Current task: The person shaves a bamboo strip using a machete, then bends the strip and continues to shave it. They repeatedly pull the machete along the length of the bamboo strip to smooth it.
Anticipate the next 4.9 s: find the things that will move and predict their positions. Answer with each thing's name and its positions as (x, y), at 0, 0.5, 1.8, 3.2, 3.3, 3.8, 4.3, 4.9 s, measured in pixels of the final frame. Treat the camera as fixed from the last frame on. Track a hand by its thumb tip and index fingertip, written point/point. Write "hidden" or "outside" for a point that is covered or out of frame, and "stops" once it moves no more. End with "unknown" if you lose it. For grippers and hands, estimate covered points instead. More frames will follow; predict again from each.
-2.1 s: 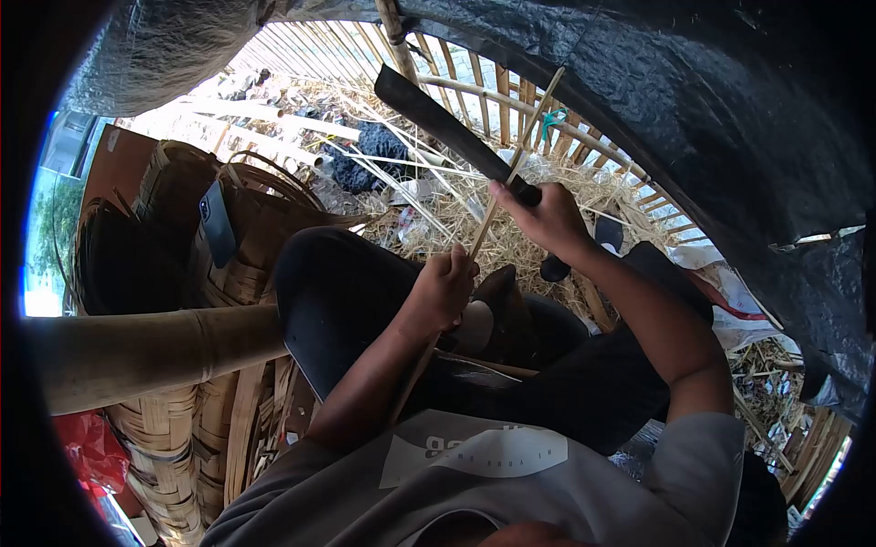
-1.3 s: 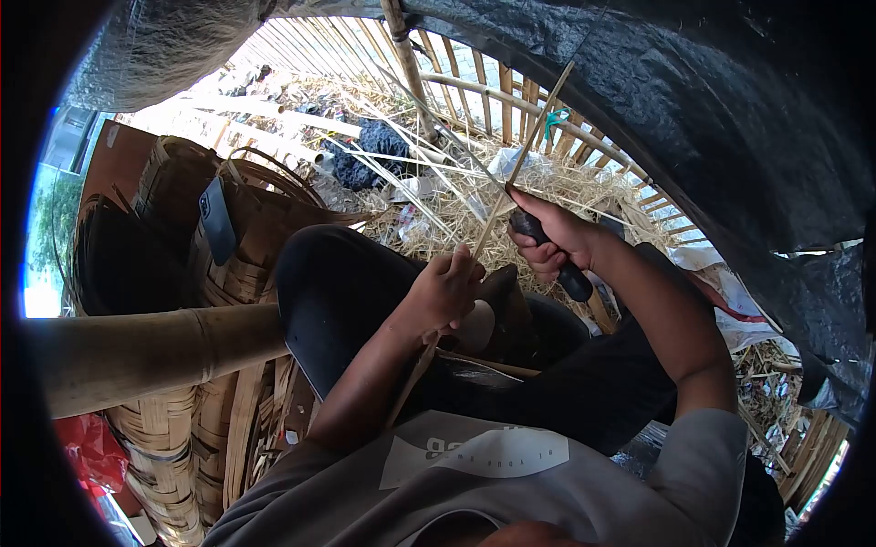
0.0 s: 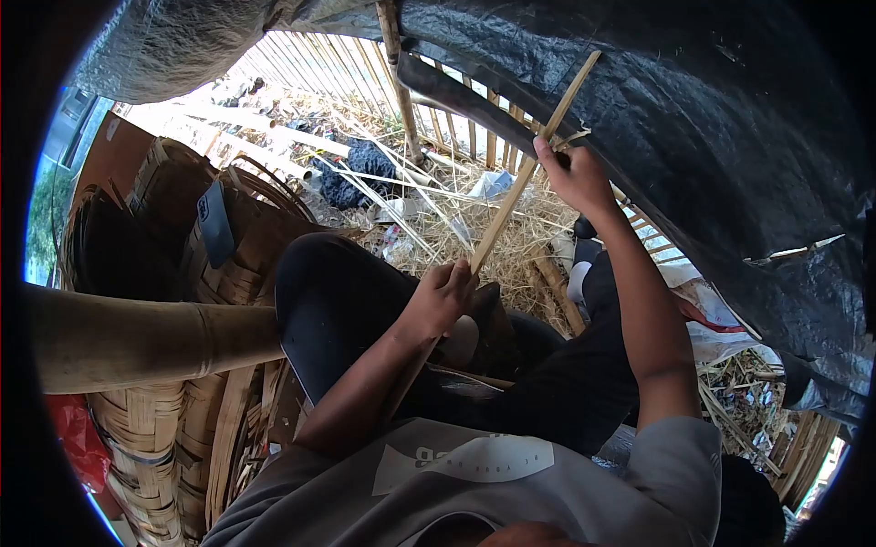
machete with black handle: (500, 120) (498, 119) (493, 134) (474, 152) (470, 160) (416, 294) (511, 115) (494, 146)
long thin bamboo strip: (486, 246) (484, 254) (483, 242) (473, 251) (473, 252) (468, 244) (477, 245) (473, 252)
left hand: (466, 279)/(471, 277) (460, 335)/(466, 294) (450, 274)/(465, 289) (451, 267)/(464, 288) (453, 265)/(463, 288) (455, 253)/(463, 280) (459, 248)/(466, 288) (452, 258)/(464, 293)
right hand: (529, 151)/(554, 172) (529, 156)/(550, 181) (535, 160)/(546, 214) (508, 184)/(532, 219) (508, 195)/(538, 216) (461, 293)/(482, 292) (541, 182)/(553, 173) (530, 194)/(545, 193)

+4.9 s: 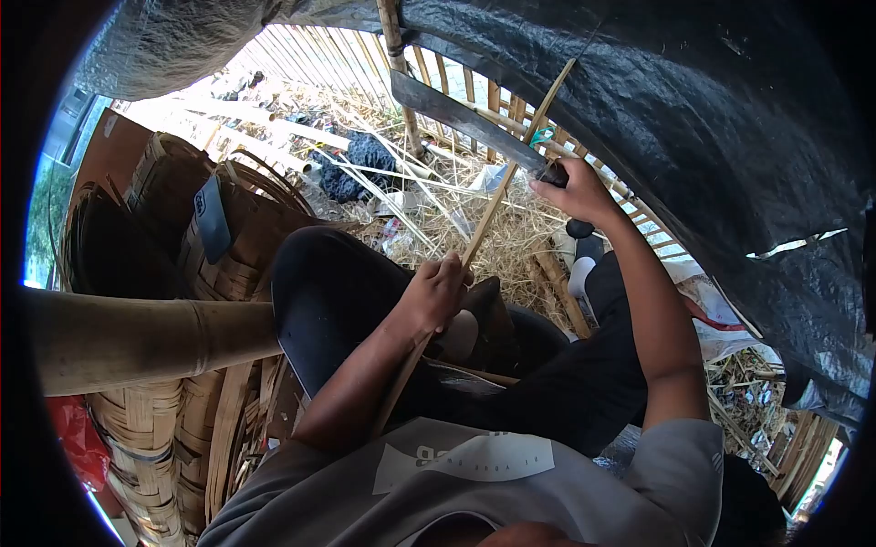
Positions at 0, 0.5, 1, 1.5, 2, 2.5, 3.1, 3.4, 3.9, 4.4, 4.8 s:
machete with black handle: (495, 138) (501, 134) (498, 132) (488, 140) (455, 185) (463, 176) (479, 169) (440, 196) (473, 160) (506, 141) (516, 122)
left hand: (451, 252)/(464, 288) (452, 272)/(464, 290) (449, 262)/(460, 292) (450, 254)/(462, 289) (447, 262)/(460, 284) (444, 269)/(454, 289) (446, 251)/(462, 278) (439, 247)/(459, 274) (443, 242)/(462, 271) (450, 248)/(468, 285) (445, 259)/(453, 297)
right hand: (531, 187)/(547, 187) (552, 177)/(558, 171) (546, 185)/(556, 178) (539, 195)/(549, 186) (525, 220)/(529, 213) (528, 218)/(534, 208) (535, 224)/(546, 213) (507, 244)/(515, 240) (491, 223)/(495, 223) (488, 189)/(496, 201) (492, 168)/(498, 173)

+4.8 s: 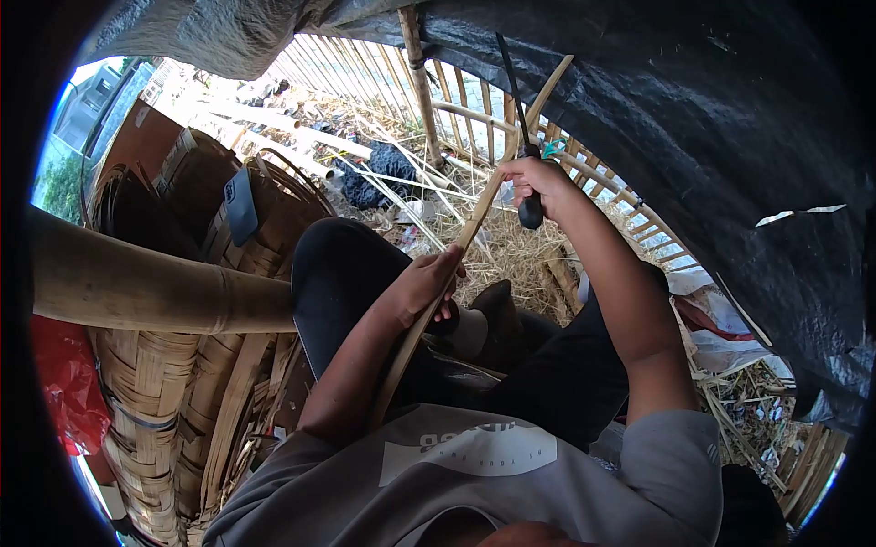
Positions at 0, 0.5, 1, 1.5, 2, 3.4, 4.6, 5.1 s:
machete with black handle: (523, 126) (530, 116) (506, 132) (473, 162) (470, 163) (479, 167) (451, 195) (464, 191)
left hand: (455, 244)/(462, 281) (445, 242)/(442, 284) (446, 241)/(446, 278) (443, 242)/(444, 278) (443, 243)/(450, 276) stops
right hand: (501, 167)/(506, 172) (521, 166)/(543, 164) (549, 182)/(560, 179) (527, 200)/(538, 197) (527, 203)/(538, 201) (529, 211)/(538, 210) (509, 237)/(518, 239) (517, 238)/(526, 236)

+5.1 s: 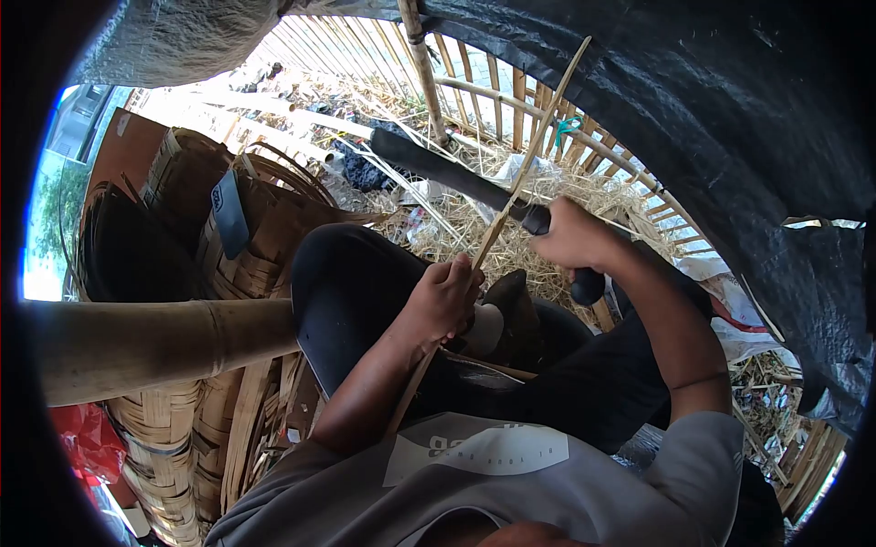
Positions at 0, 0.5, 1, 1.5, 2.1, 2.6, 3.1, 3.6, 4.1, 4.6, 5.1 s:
machete with black handle: (479, 189) (466, 192) (466, 183) (468, 175) (559, 86) (619, 134) (563, 178) (487, 253) (496, 268) (500, 319) (508, 346)
long thin bamboo strip: (489, 241) (489, 239) (486, 243) (484, 239) (488, 243) (486, 251) (473, 285) (468, 300) (451, 329) (461, 326) (453, 377)
left hand: (466, 253)/(475, 292) (465, 255)/(478, 288) (467, 255)/(478, 290) (462, 249)/(476, 290) (466, 251)/(477, 283) (468, 252)/(484, 275) (478, 278)/(487, 299) (475, 319)/(454, 334) (445, 332)/(441, 321) (461, 362)/(455, 344) unknown
right hand: (541, 244)/(550, 240) (509, 194)/(551, 236) (517, 197)/(544, 255) (514, 203)/(536, 265) (604, 137)/(606, 220) (639, 150)/(651, 187) (579, 276)/(598, 281) (515, 319)/(535, 304) (531, 320)/(558, 303) (514, 413)/(545, 389) (685, 449)/(715, 417)

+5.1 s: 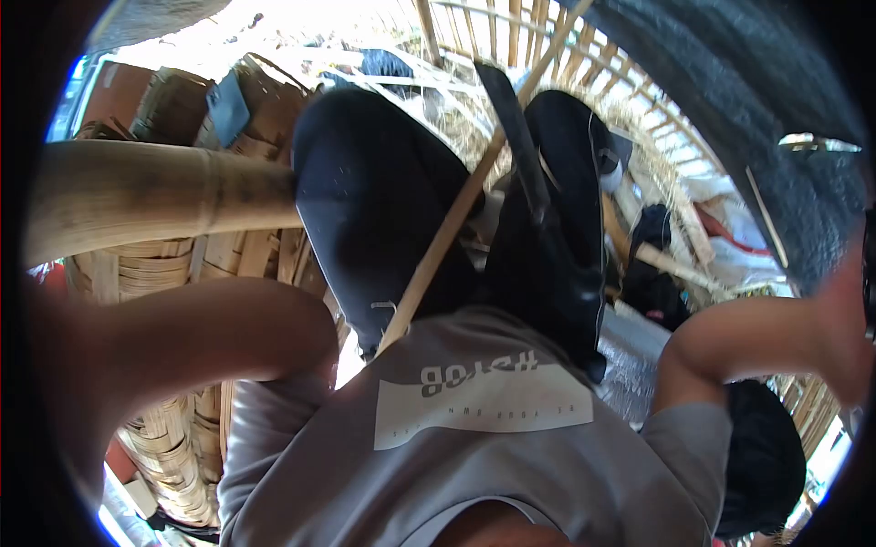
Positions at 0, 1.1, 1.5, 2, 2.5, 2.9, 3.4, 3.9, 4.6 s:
machete with black handle: (531, 185) (531, 185) (531, 185) (531, 185) (527, 152) (536, 136) (704, 6) outside outside
long thin bamboo strip: (475, 185) (475, 185) (475, 185) (475, 185) (475, 185) (493, 149) (480, 137) (486, 136) (501, 45)
right hand: (766, 171)/(775, 155) (649, 189)/(664, 186) outside/(760, 532) unknown

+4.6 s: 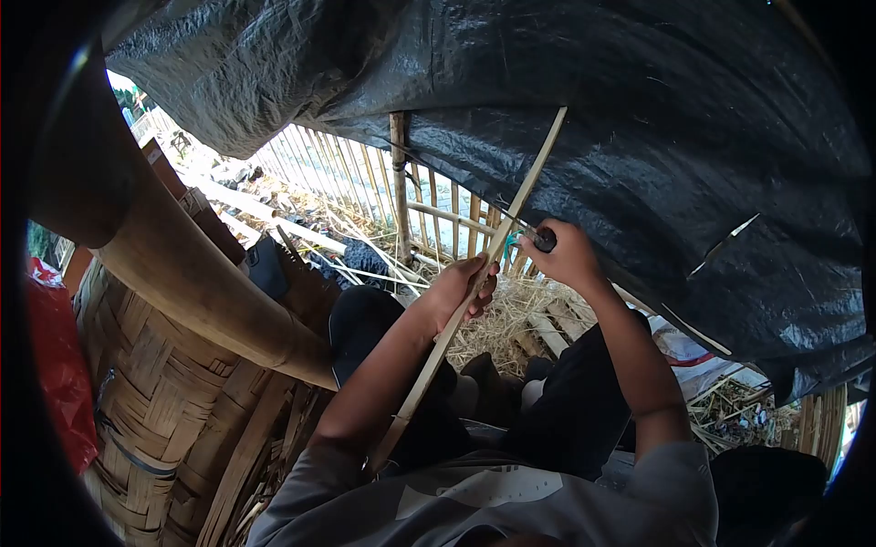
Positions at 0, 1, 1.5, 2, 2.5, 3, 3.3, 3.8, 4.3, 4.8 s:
machete with black handle: (520, 223) (429, 262) (441, 242) (518, 190) (524, 194) (517, 188) (523, 190) (481, 205) (541, 188) (544, 198)
long thin bamboo strip: (479, 278) (461, 270) (466, 261) (486, 277) (480, 276) (488, 277) (489, 278) (486, 274) (492, 284) (488, 290)
left hand: (487, 254)/(492, 275) (454, 264)/(464, 287) (461, 248)/(470, 271) (480, 270)/(489, 295) (471, 271)/(482, 294) (482, 274)/(490, 297) (482, 279)/(491, 305) (483, 263)/(482, 286) (486, 277)/(489, 303) (483, 285)/(487, 311)
right hand: (524, 239)/(542, 238) (484, 267)/(494, 262) (492, 253)/(499, 246) (543, 215)/(551, 210) (547, 217)/(552, 212) (525, 218)/(527, 226) (512, 218)/(523, 225) (514, 242)/(525, 238) (567, 218)/(572, 211) (562, 224)/(567, 219)

